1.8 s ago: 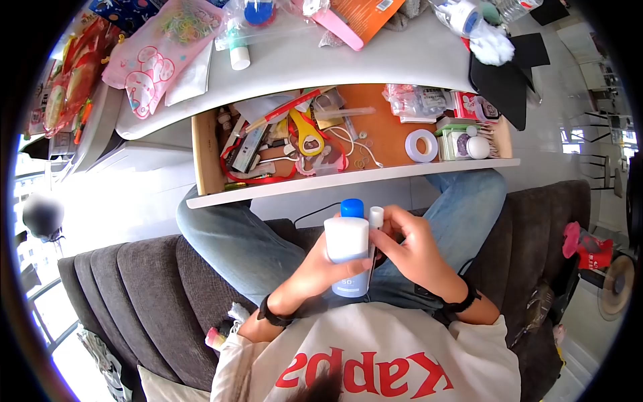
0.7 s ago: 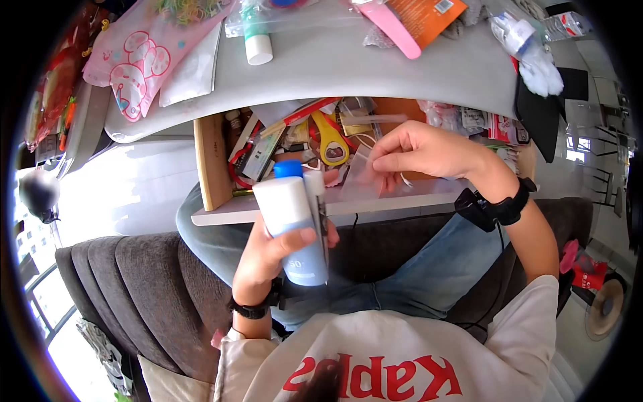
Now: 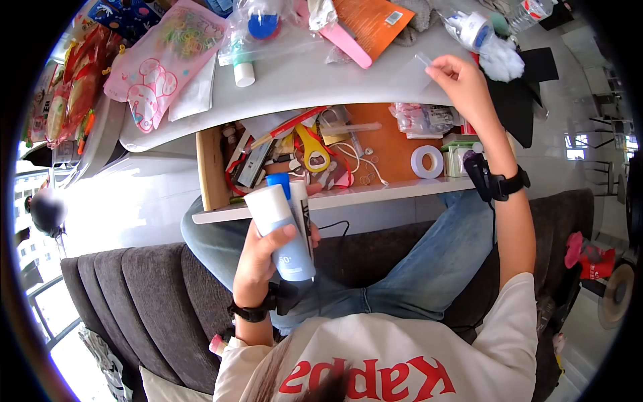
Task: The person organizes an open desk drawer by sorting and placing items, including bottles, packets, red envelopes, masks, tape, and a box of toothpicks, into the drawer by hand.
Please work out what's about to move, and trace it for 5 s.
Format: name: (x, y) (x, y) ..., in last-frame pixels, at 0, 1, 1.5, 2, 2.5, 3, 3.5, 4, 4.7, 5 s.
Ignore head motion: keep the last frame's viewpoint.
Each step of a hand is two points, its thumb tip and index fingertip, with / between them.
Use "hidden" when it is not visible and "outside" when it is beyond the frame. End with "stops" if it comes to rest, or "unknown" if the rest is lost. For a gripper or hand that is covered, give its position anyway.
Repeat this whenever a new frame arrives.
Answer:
bunch of blue and white bottles: (283, 227) (278, 218) (286, 231) (288, 237) (295, 216) (294, 232) (282, 267) (332, 269) (266, 261) (209, 293)
orange packet: (374, 24) (374, 24) (374, 24) (374, 24) (375, 0) (402, 71) (329, 200) (376, 197) (303, 176) (230, 205)
black flat pad: (512, 106) (512, 106) (512, 106) (512, 106) (512, 106) (512, 106) (512, 106) (512, 106) (551, 95) (566, 103)
red and wooden sticks: (291, 125) (300, 141) (323, 132) stops
left hand: (292, 231)/(302, 193) (294, 226)/(287, 194) (304, 241)/(294, 210) (308, 242)/(303, 217) (311, 212)/(314, 188) (293, 238)/(318, 170) (295, 297)/(298, 214) (354, 298)/(350, 211) (276, 288)/(271, 200) (206, 314)/(202, 227)
right hand: (430, 68)/(434, 67) (335, 121)/(334, 115) (436, 76)/(447, 55) (404, 76)/(414, 62) (389, 1)/(396, 8) (451, 114)/(448, 99) (398, 213)/(389, 184) (533, 128)/(535, 125) (572, 96)/(567, 102) (590, 103)/(582, 99)

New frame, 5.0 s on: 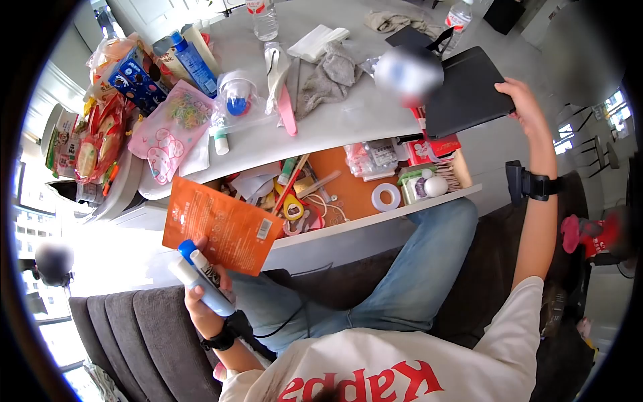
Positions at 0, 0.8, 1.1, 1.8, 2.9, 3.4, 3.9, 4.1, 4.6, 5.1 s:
bunch of blue and white bottles: (204, 279) (224, 273) (243, 261) (266, 235) (297, 77) (307, 71) stops
orange packet: (222, 226) (251, 221) (271, 211) (294, 195) (327, 99) (324, 107) stops
black flat pad: (465, 92) (498, 108) (480, 111) (461, 104) stops
red envelopes: (439, 139) (439, 139) (439, 139) (439, 139) (427, 91) (425, 95) (434, 99) (455, 100) (415, 194) (367, 191)
left hand: (199, 286)/(203, 239) (222, 278)/(228, 235) (247, 260)/(251, 221) (275, 229)/(280, 203) (309, 57)/(307, 66) (323, 65)/(290, 47) (315, 63)/(300, 58) (311, 61)/(286, 53) (373, 205)/(377, 168) (331, 194)/(339, 166)
right hand: (498, 79)/(495, 81) (531, 124)/(525, 118) (512, 126)/(505, 120) (487, 124)/(493, 117) (441, 123)/(437, 100) (422, 124)/(418, 106) (437, 126)/(438, 105) (464, 126)/(465, 112) (431, 198)/(435, 190) (394, 188)/(392, 170)

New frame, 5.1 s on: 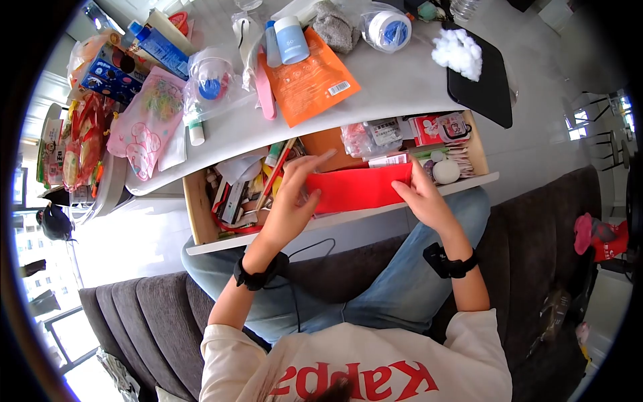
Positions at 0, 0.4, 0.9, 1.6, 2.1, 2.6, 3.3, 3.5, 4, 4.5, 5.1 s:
red envelopes: (360, 188) (336, 196) (311, 174) (265, 186) (252, 191) (242, 189) (288, 195) (301, 213) (306, 163) (338, 155) (340, 155)
left hand: (318, 188)/(326, 156) (307, 205)/(308, 187) (293, 187)/(291, 178) (249, 202)/(253, 186) (234, 203)/(238, 185) (220, 202)/(224, 189) (263, 214)/(264, 200) (278, 227)/(281, 212) (297, 162)/(287, 144) (330, 142)/(317, 125) (324, 145)/(323, 143)
right hand: (395, 182)/(394, 159) (369, 188)/(365, 184) (344, 185)/(343, 166) (334, 179)/(322, 163) (310, 184)/(325, 184) (300, 173)/(303, 171) (325, 182)/(316, 169) (336, 184)/(327, 181) (359, 183)/(356, 163) (376, 188)/(370, 181) (384, 203)/(379, 199)

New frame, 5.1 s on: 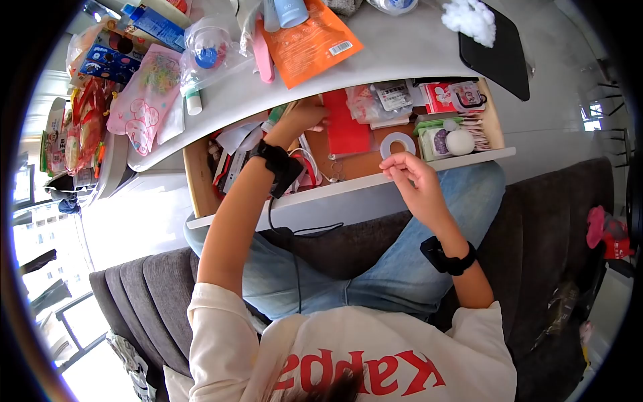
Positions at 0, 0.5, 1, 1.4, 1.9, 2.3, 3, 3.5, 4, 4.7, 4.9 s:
pink cartoon zip bag: (147, 98) (147, 98) (147, 98) (147, 98) (145, 99) (125, 104) (78, 200) (157, 127) (175, 125) stops
white flat packet: (172, 123) (172, 123) (172, 123) (172, 123) (172, 123) (172, 123) (168, 120) (188, 195) (245, 189) (277, 198) (268, 197)
left hand: (330, 112)/(328, 110) (334, 134)/(335, 145) (328, 133)/(323, 130) (328, 133)/(320, 127) (131, 135)/(117, 138) (107, 120)/(116, 123) (70, 242)/(76, 231) (132, 158)/(140, 151) (158, 158)/(177, 157) (180, 183)/(173, 180) (238, 249)/(200, 203)
right hand: (392, 171)/(386, 166) (367, 167)/(369, 170) (326, 177)/(325, 173) (330, 163)/(324, 167) (319, 169)/(324, 172) (288, 171)/(290, 170) (179, 142)/(166, 117) (215, 203)/(209, 193) (273, 189)/(270, 183) (308, 211)/(303, 193) (293, 223)/(294, 214)

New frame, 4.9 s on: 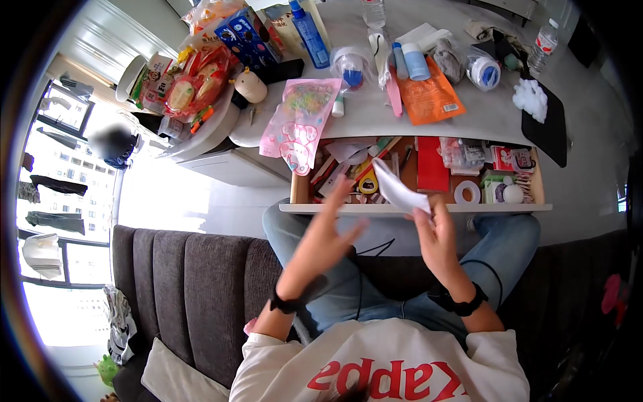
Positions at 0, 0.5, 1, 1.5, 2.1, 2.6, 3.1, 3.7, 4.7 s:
white flat packet: (400, 189) (429, 217) (461, 193) (471, 185) (467, 191) (478, 196) (490, 189) (508, 165) (499, 165)
left hand: (365, 221)/(345, 177) (437, 225)/(433, 203) (461, 194)/(460, 184) (465, 196)/(459, 168) (471, 197)/(467, 186) (474, 196)/(479, 190) (484, 184)/(489, 193) (502, 174)/(503, 181) (485, 180)/(486, 172)
right hand: (414, 211)/(413, 207) (438, 233)/(436, 219) (455, 223)/(463, 197) (470, 207)/(472, 197) (463, 217)/(469, 200) (479, 209)/(484, 196) (494, 200)/(495, 184) (507, 175)/(503, 166) (504, 163)/(505, 161)

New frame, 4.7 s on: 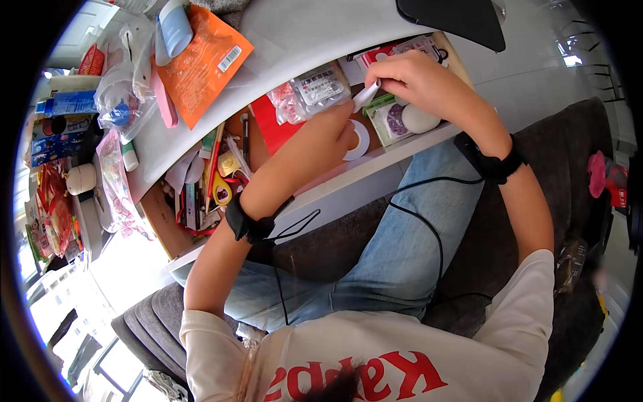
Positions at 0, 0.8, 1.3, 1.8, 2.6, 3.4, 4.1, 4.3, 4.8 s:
orange packet: (201, 67) (201, 67) (201, 67) (201, 67) (201, 67) (201, 67) (195, 63) (192, 62) (184, 35)
white flat packet: (366, 95) (364, 101) (363, 109) hidden hidden (356, 108) hidden hidden hidden
left hand: (354, 125)/(356, 106) (358, 130)/(351, 120) (356, 127)/(358, 123) (358, 121)/(368, 122) (354, 111)/(356, 118) (305, 161)/(311, 153) (183, 156)/(179, 133) (186, 146)/(181, 117) (163, 156)/(193, 130)
right hand: (377, 85)/(378, 80) (374, 87)/(369, 84) (375, 99)/(364, 94) (368, 106)/(362, 97) (361, 100)/(363, 94) (373, 129)/(372, 126) (206, 57)/(238, 17) (197, 47)/(208, 52) outside/(183, 8)

